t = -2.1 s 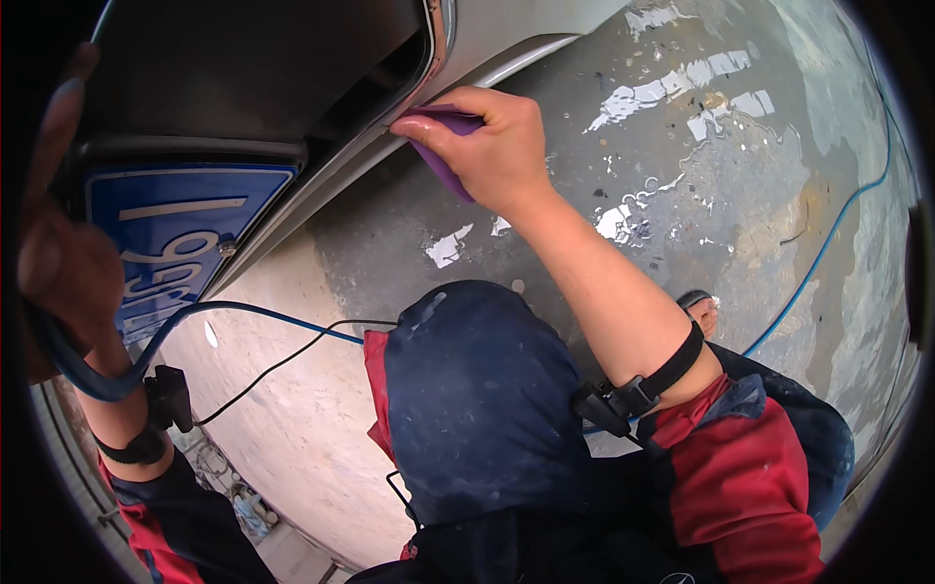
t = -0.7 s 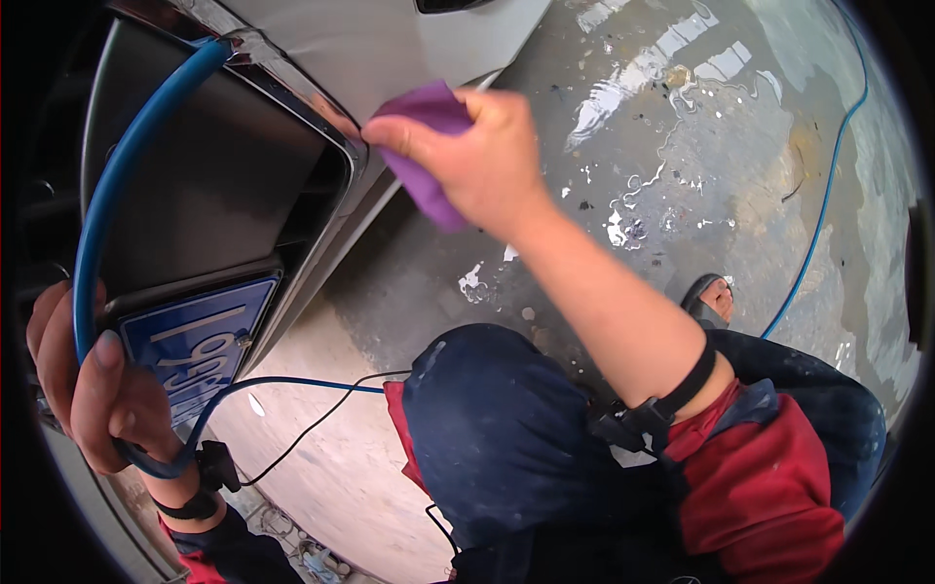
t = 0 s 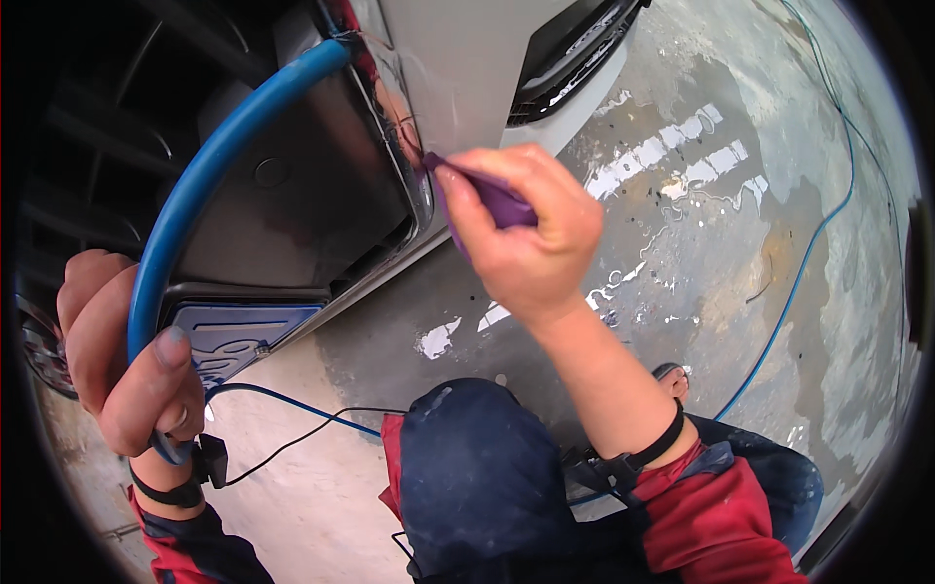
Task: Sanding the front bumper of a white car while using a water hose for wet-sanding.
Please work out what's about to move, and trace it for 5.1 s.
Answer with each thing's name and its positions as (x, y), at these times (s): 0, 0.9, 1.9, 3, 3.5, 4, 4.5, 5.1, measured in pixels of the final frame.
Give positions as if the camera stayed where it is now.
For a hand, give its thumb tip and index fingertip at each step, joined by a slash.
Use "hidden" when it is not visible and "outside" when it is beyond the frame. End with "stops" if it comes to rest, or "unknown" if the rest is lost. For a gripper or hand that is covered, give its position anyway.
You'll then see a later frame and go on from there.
purple sandpaper sheet: (489, 201) (490, 208) (450, 263) (455, 217) (431, 271) (483, 239) (498, 230) (460, 247)
blue water hose: (172, 226) (178, 233) (193, 232) (241, 257) (233, 245) (222, 235) (213, 224) (204, 216)
left hand: (184, 410)/(171, 332) (203, 363)/(193, 344) (214, 383)/(204, 328) (229, 403)/(218, 337) (224, 398)/(220, 327) (202, 396)/(198, 318) (195, 397)/(190, 317) (181, 402)/(177, 312)
right hand: (454, 169)/(465, 162) (443, 172)/(473, 187) (432, 229)/(452, 243) (430, 206)/(454, 215) (415, 244)/(427, 242) (436, 208)/(472, 208) (462, 207)/(463, 192) (433, 220)/(437, 217)

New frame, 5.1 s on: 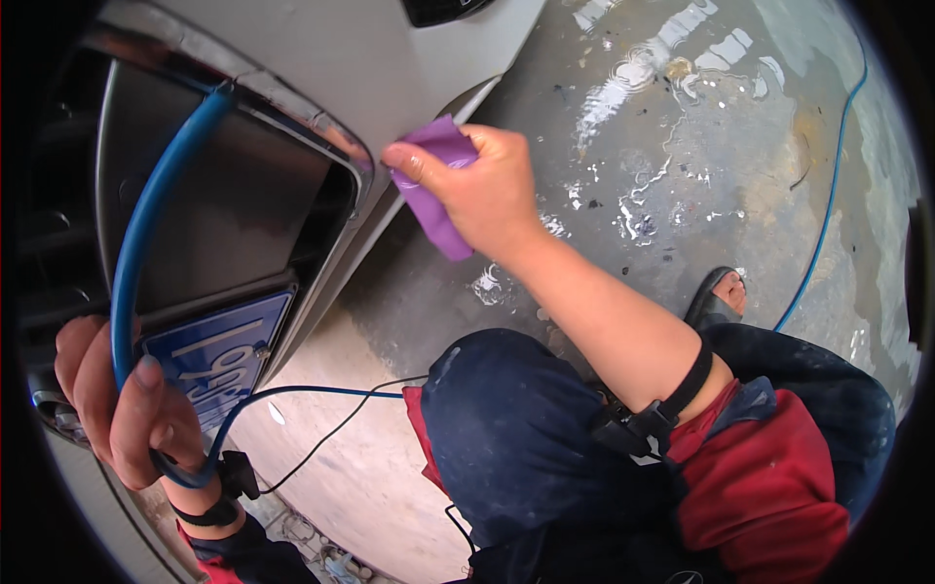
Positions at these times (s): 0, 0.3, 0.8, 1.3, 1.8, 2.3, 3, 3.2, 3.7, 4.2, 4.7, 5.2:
purple sandpaper sheet: (432, 182) (412, 212) (453, 167) outside (307, 12) outside hidden hidden hidden hidden outside (322, 140)
blue water hose: (131, 255) (130, 247) (142, 270) (128, 293) (139, 274) (127, 276) (123, 279) (123, 276) (113, 262) (128, 268) (130, 262) (72, 246)
left hand: (159, 430)/(135, 350) (162, 423)/(136, 338) (169, 412)/(149, 378) (151, 374)/(142, 381) (164, 377)/(153, 376) (160, 380)/(144, 375) (166, 372)/(145, 377) (171, 376)/(147, 375) (160, 363)/(134, 371) (159, 389)/(151, 371) (157, 384)/(150, 370) (137, 422)/(96, 372)
right hand: (389, 163)/(399, 159) (376, 189)/(389, 186) (402, 159)/(426, 144) (248, 18)/outside (246, 19)/(287, 12) outside unknown

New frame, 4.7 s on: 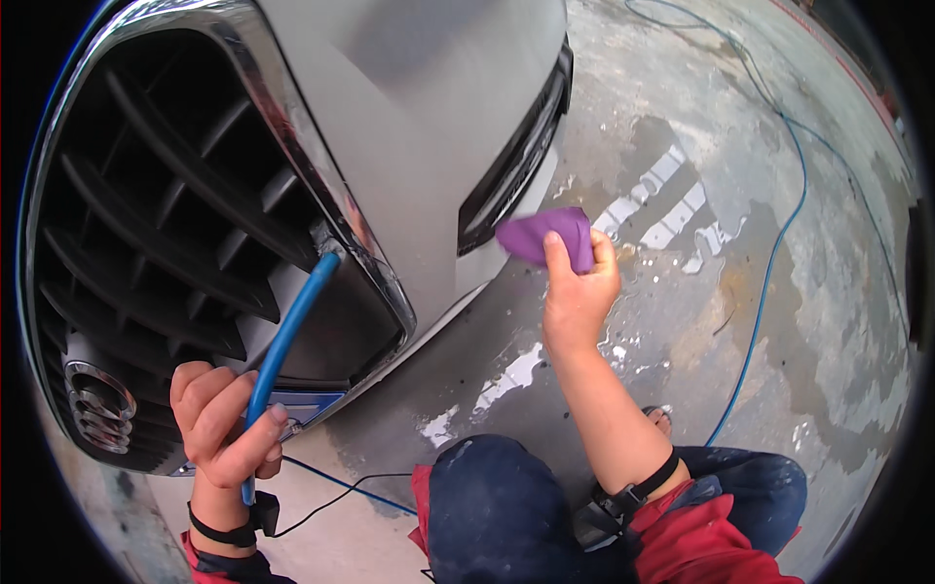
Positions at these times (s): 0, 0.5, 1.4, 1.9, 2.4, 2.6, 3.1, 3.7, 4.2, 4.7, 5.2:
purple sandpaper sheet: (546, 238) (395, 310) (392, 291) (448, 235) (427, 247) (433, 276) (474, 298) (489, 251) (467, 251) (484, 225) (457, 244)
blue water hose: (282, 343) (260, 317) (251, 287) (237, 270) (230, 261) (240, 263) (228, 271) (242, 282) (255, 284) (265, 282) (250, 302)
left hand: (275, 422)/(282, 412) (281, 438)/(262, 399) (233, 425)/(231, 363) (217, 419)/(217, 353) (214, 419)/(209, 348) (220, 417)/(216, 346) (213, 424)/(213, 359) (231, 428)/(230, 366) (248, 431)/(240, 365) (258, 428)/(253, 364) (244, 429)/(241, 372)
right hand: (560, 231)/(572, 230) (396, 332)/(398, 269) (361, 315)/(449, 243) (432, 264)/(461, 209) (403, 276)/(474, 207) (409, 306)/(465, 243) (462, 302)/(478, 282) (471, 240)/(489, 232) (459, 234)/(473, 228) (461, 211)/(476, 217) (449, 232)/(465, 224)

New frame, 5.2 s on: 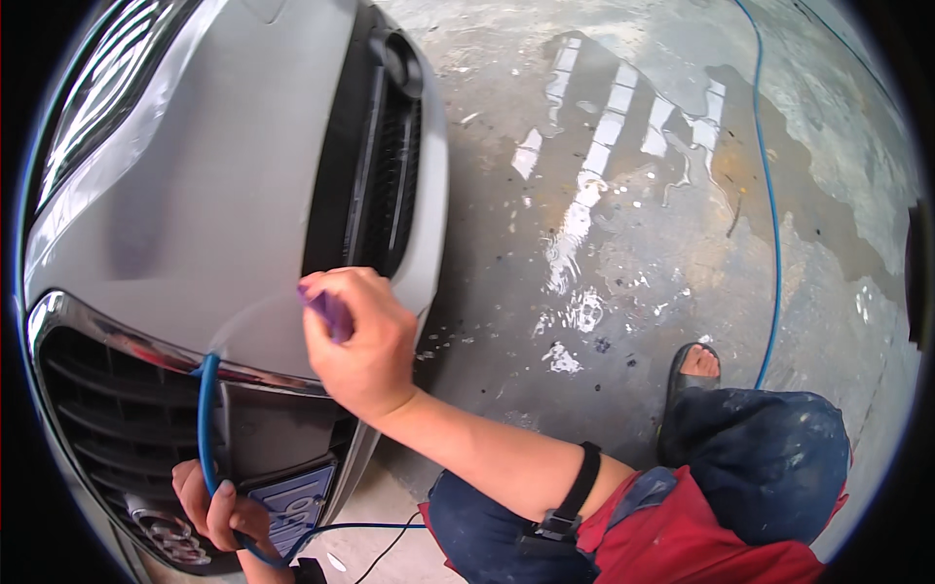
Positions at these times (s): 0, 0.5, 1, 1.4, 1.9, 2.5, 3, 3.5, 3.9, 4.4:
purple sandpaper sheet: (330, 311) (335, 331) (376, 353) (432, 308) (405, 324) (421, 272) (446, 260) (447, 211) (447, 211) (437, 236)
blue water hose: (205, 431) (203, 423) (218, 419) (230, 421) (228, 425) (233, 421) (262, 430) (250, 427) (253, 427) (245, 424)
left hand: (235, 520)/(220, 481) (234, 515)/(218, 477) (244, 510)/(229, 473) (255, 506)/(239, 473) (254, 512)/(238, 475) (253, 510)/(240, 476) (271, 501)/(269, 472) (258, 497)/(257, 469) (260, 495)/(257, 470) (255, 493)/(252, 464)
right hand: (323, 301)/(321, 293) (336, 321)/(338, 320) (379, 336)/(377, 333) (427, 317)/(416, 293) (404, 312)/(391, 293) (433, 282)/(415, 244) (459, 263)/(432, 229) (463, 223)/(429, 190) (463, 231)/(431, 188) (453, 251)/(421, 218)

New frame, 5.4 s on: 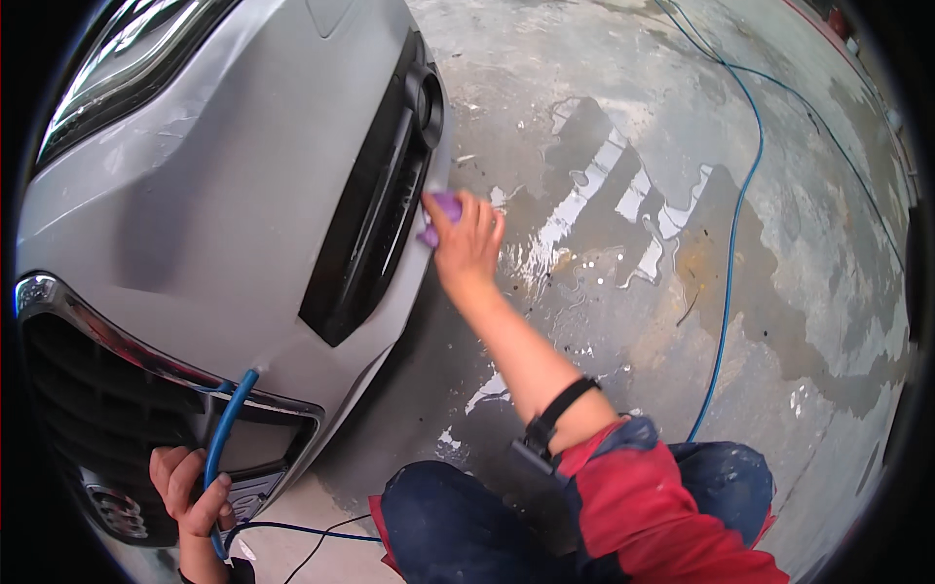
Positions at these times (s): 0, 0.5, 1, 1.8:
purple sandpaper sheet: (441, 215) (406, 317) (410, 357) (328, 396)
blue water hose: (224, 428) (244, 457) (222, 440) (205, 447)
left hand: (227, 498)/(218, 479) (252, 503)/(252, 490) (230, 490)/(230, 474) (232, 516)/(220, 489)
right hand: (445, 230)/(427, 200) (414, 339)/(400, 295) (398, 366)/(392, 323) (336, 389)/(294, 363)

